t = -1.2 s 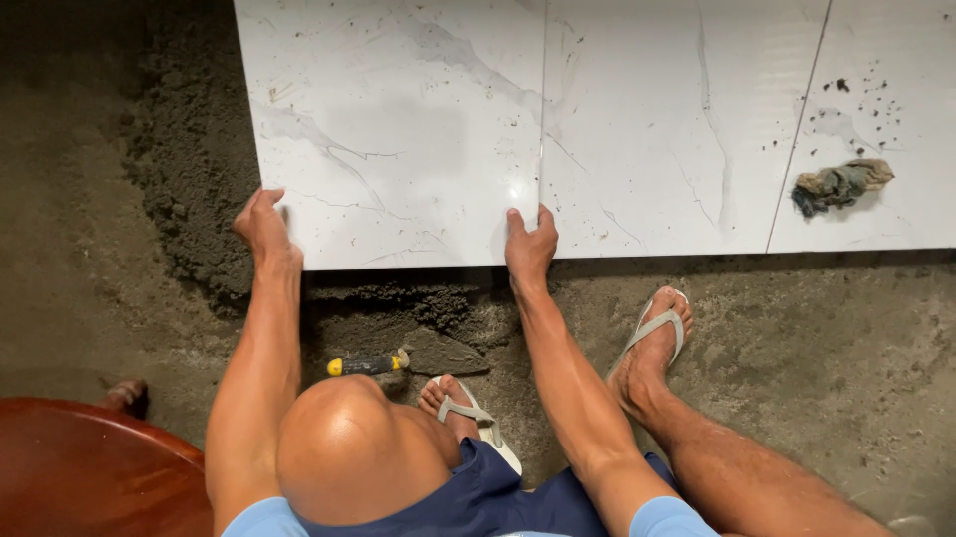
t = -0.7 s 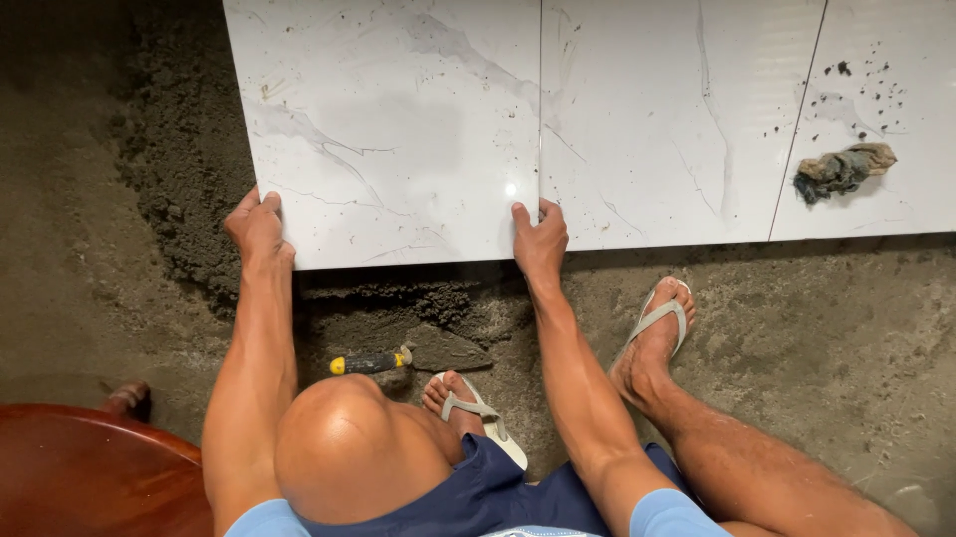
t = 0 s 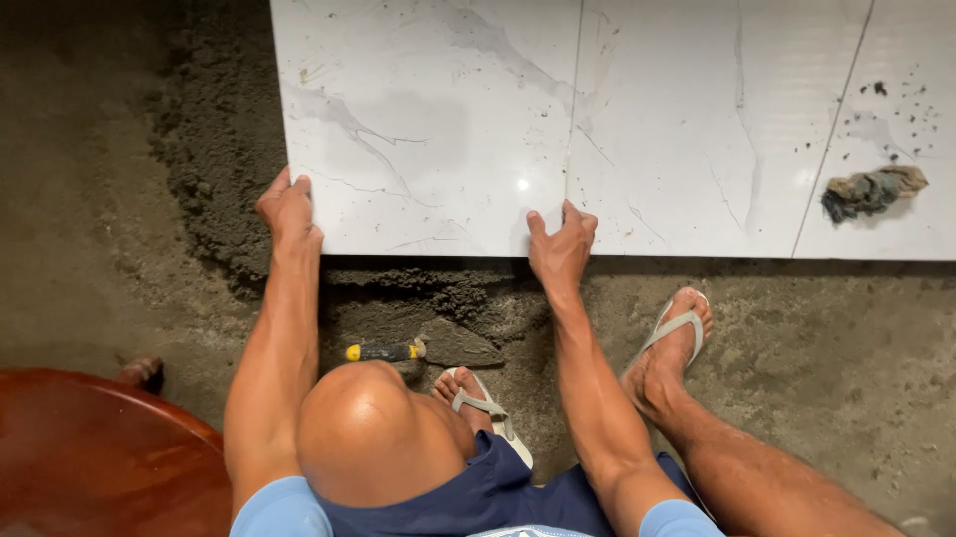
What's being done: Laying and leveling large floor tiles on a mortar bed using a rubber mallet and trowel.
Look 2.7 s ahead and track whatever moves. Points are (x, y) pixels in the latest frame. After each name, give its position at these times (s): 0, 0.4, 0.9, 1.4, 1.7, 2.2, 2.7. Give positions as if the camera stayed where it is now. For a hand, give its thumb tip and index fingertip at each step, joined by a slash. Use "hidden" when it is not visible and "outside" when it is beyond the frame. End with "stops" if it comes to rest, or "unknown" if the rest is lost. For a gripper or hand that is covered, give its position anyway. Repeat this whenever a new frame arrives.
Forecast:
left hand: (315, 175)/(303, 162) (316, 172)/(305, 158) (320, 177)/(300, 160) (327, 179)/(304, 159) (324, 188)/(296, 162) (352, 188)/(338, 151) (371, 238)/(376, 205)
right hand: (530, 219)/(561, 208) (531, 217)/(566, 206) (540, 207)/(571, 203) (530, 209)/(563, 206) (530, 224)/(564, 215) (545, 264)/(544, 262) (534, 261)/(537, 258)

